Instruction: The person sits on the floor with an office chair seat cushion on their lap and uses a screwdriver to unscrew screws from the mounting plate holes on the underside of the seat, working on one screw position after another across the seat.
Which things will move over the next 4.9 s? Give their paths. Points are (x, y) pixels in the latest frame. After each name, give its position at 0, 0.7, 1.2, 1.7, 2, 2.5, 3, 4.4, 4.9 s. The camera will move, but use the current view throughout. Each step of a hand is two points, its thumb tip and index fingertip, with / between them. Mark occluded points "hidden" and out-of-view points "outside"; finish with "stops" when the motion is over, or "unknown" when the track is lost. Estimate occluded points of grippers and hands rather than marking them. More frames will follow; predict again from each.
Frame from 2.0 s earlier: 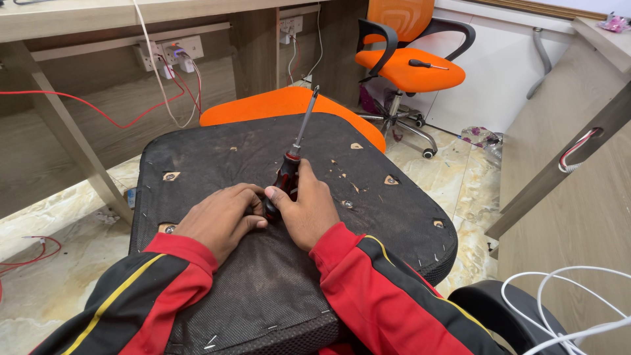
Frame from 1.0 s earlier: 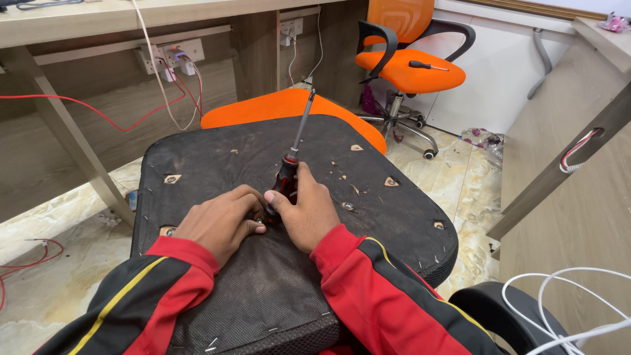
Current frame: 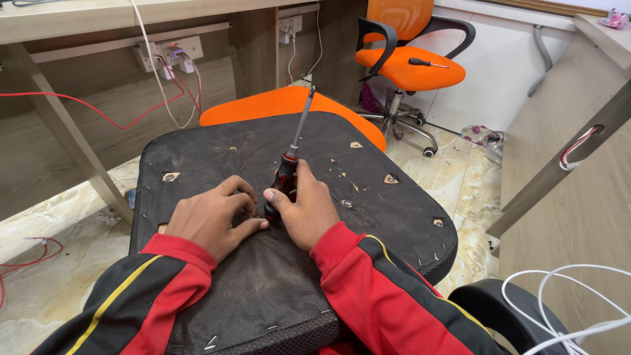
left hand: (265, 225)/(248, 217) (258, 226)/(255, 215) (271, 228)/(249, 213) (257, 226)/(261, 195) (261, 225)/(263, 182) (268, 227)/(259, 173) (256, 226)/(261, 182) (257, 230)/(261, 195) (256, 224)/(257, 185)

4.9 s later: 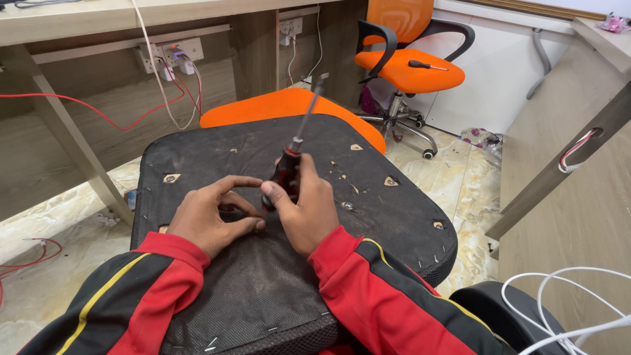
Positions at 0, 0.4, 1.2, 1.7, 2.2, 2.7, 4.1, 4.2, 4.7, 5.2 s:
large red and black screwdriver: (293, 151) (255, 168) (263, 161) (289, 159) (286, 161) (284, 162) stops
left hand: (257, 224)/(259, 185) (228, 209)/(240, 189) (243, 218)/(245, 199) (261, 228)/(255, 220) (260, 217)/(256, 208) (263, 223)/(252, 216) stops
right hand: (266, 183)/(282, 167) (242, 207)/(254, 180) (251, 201)/(261, 183) (268, 191)/(282, 181) (265, 193)/(279, 182) (265, 195)/(278, 181) (263, 197)/(274, 183) stops

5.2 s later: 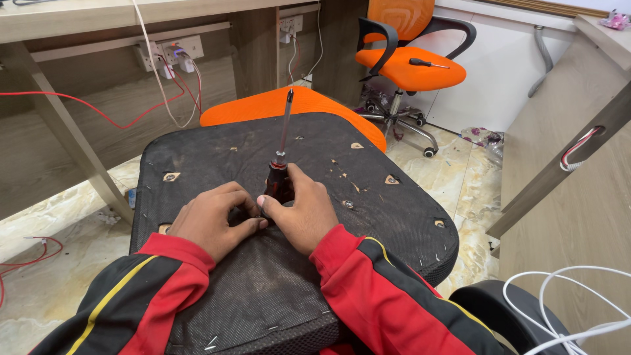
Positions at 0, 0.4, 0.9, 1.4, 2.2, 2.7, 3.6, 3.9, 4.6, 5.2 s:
large red and black screwdriver: (279, 164) (278, 164) (278, 163) (279, 164) (298, 162) (311, 171) (303, 165) (306, 167) (317, 175) (318, 176)
right hand: (262, 198)/(273, 184) (263, 198)/(274, 183) (262, 197)/(273, 183) (264, 197)/(273, 183) (270, 192)/(282, 186) (276, 191)/(287, 188) (268, 189)/(289, 158) (278, 184)/(294, 164) (304, 169)/(303, 177) (303, 173)/(312, 171)

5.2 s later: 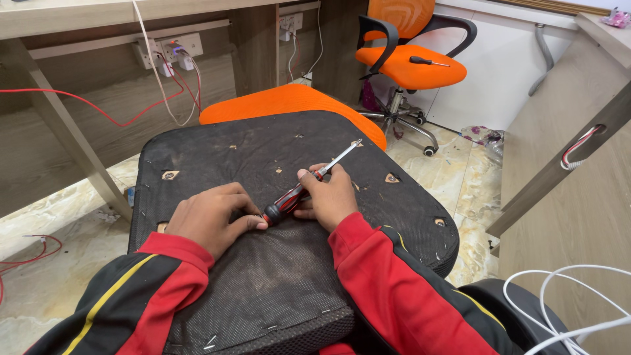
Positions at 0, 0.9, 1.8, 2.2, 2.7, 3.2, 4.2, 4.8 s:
large red and black screwdriver: (317, 175) (289, 158) (274, 162) (298, 157) (304, 153) (223, 181) (305, 153) (264, 165)
left hand: (264, 224)/(257, 217) (264, 223)/(255, 215) (240, 214)/(249, 198) (259, 227)/(259, 218) (251, 208)/(253, 209) (217, 202)/(230, 186) (264, 222)/(255, 216) (263, 233)/(251, 193)
right hand: (302, 171)/(311, 169) (269, 197)/(276, 176) (261, 202)/(277, 177) (273, 192)/(292, 180) (277, 182)/(291, 166) (238, 216)/(243, 189) (281, 181)/(294, 168) (246, 211)/(258, 191)

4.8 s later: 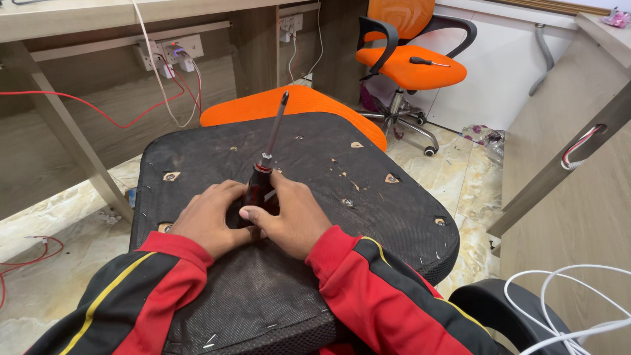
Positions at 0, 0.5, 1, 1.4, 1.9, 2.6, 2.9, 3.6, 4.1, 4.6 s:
large red and black screwdriver: (264, 166) (295, 155) (270, 161) (261, 163) (283, 155) (279, 152) (278, 157) (280, 155) (262, 157) (293, 149)
left hand: (263, 234)/(251, 194) (263, 228)/(251, 216) (270, 240)/(246, 167) (268, 240)/(252, 184) (267, 237)/(256, 191) (265, 229)/(254, 190) (262, 227)/(254, 195) (263, 229)/(254, 192) (263, 230)/(255, 194) (255, 231)/(254, 219)
right hand: (247, 212)/(258, 192) (266, 188)/(281, 181) (251, 200)/(270, 177) (248, 205)/(265, 180) (254, 199)/(271, 169) (253, 200)/(274, 179) (256, 202)/(274, 179) (247, 203)/(268, 175) (249, 206)/(267, 189) (263, 187)/(276, 168)

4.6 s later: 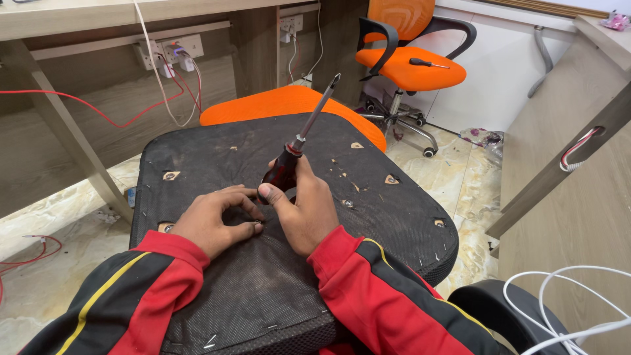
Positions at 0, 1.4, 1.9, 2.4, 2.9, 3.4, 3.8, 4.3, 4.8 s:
large red and black screwdriver: (294, 149) (272, 160) (273, 149) (255, 177) (273, 154) (271, 163) (277, 158) (274, 161) (260, 161)
left hand: (256, 230)/(255, 219) (268, 232)/(259, 183) (266, 228)/(259, 197) (238, 193)/(229, 175) (256, 202)/(246, 191) (264, 228)/(247, 215) (263, 227)/(253, 215) (263, 228)/(255, 214) (264, 228)/(249, 219)
right hand: (264, 186)/(276, 167) (254, 192)/(270, 167) (270, 191)/(277, 160) (279, 169)/(290, 152) (272, 150)/(267, 144) (265, 175)/(261, 150) (271, 167)/(269, 146) (268, 171)/(268, 147) (260, 186)/(249, 166)

